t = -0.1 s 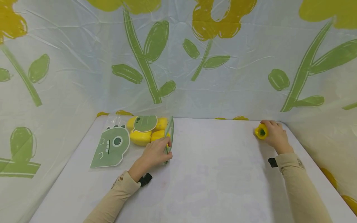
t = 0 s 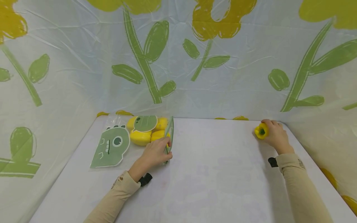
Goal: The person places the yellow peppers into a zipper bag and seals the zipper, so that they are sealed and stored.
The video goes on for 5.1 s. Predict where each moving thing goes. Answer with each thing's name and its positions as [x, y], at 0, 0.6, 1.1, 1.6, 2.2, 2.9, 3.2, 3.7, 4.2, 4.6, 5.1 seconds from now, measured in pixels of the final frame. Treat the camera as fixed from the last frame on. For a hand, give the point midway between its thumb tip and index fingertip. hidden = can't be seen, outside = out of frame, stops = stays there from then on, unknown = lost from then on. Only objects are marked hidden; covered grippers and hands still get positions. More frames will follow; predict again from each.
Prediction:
yellow bell pepper: [262, 131] [249, 113] [226, 104] [194, 121] [179, 136] [175, 139] [171, 139] [165, 140] [159, 138] [156, 140] [156, 140]
right hand: [265, 130] [251, 113] [228, 105] [196, 122] [181, 135] [178, 140] [176, 143] [177, 144] [174, 149] [172, 151] [173, 144]

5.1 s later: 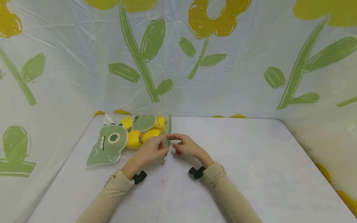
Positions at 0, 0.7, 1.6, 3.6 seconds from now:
clear zipper bag with green dinosaur print: [130, 139] [130, 140] [131, 139] [137, 138]
left hand: [170, 144] [157, 160] [162, 155] [102, 138]
right hand: [171, 142] [163, 161] [170, 141] [176, 136]

